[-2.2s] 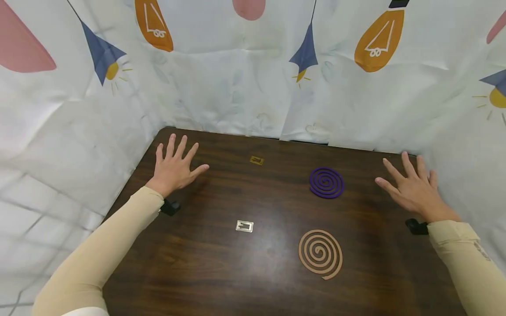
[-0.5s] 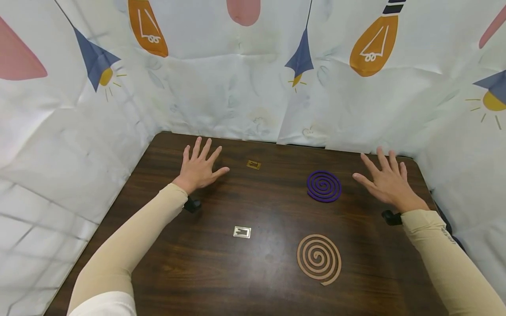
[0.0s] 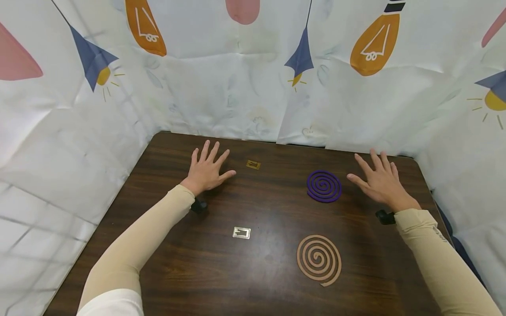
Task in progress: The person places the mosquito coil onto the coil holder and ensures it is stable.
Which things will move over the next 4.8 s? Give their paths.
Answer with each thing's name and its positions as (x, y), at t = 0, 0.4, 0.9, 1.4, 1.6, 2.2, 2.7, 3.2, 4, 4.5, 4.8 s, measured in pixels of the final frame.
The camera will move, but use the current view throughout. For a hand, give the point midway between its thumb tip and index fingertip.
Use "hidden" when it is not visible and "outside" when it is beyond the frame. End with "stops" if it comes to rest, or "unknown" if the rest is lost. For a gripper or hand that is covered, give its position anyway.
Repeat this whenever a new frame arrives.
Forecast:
right hand: (347, 164) (343, 167) (334, 173) (329, 175) (327, 175) (324, 180) (323, 181) (322, 181) (322, 182) (322, 180) (320, 178)

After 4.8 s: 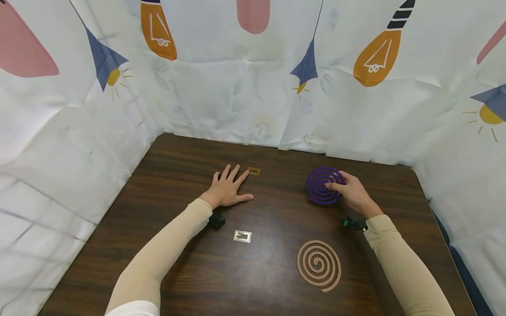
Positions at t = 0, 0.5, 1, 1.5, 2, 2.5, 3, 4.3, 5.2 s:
purple spiral mosquito coil: (325, 186) (323, 181) (319, 176) (314, 173) (308, 170) (300, 167) (291, 165) (271, 162) (263, 165)
right hand: (322, 183) (319, 179) (316, 173) (310, 169) (303, 165) (294, 161) (286, 159) (267, 156) (260, 157)

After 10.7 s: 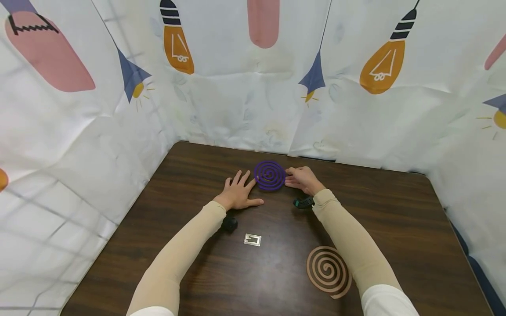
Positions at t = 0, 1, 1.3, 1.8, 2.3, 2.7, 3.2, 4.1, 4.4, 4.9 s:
right hand: (280, 172) (295, 173) (298, 175) (304, 181) (312, 190) (315, 199) (320, 211) (331, 242) (328, 251) (325, 256)

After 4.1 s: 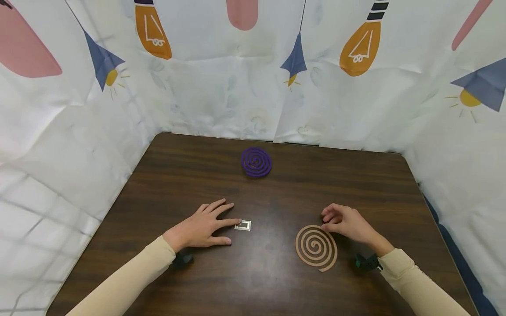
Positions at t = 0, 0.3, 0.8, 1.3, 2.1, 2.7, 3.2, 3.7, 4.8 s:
tan spiral mosquito coil: (316, 247) (316, 247) (317, 247) (317, 246) (316, 243) (316, 237) (315, 228) (314, 220) (311, 211)
silver metal coil holder: (243, 226) (244, 223) (244, 219) (245, 219) hidden hidden hidden hidden (249, 208)
right hand: (316, 224) (314, 232) (311, 237) (313, 238) (311, 237) (310, 229) (307, 222) (306, 216) (304, 206)

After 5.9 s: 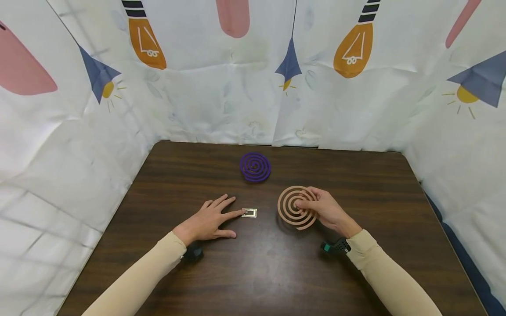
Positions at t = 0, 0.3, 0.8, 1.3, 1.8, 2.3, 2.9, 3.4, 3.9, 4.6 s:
tan spiral mosquito coil: (298, 207) (291, 204) (283, 203) (278, 202) (274, 204) (270, 205) (264, 207) (259, 208) stops
right hand: (291, 200) (284, 198) (275, 196) (270, 197) (265, 198) (261, 199) (255, 200) (250, 202) (246, 203) (245, 204)

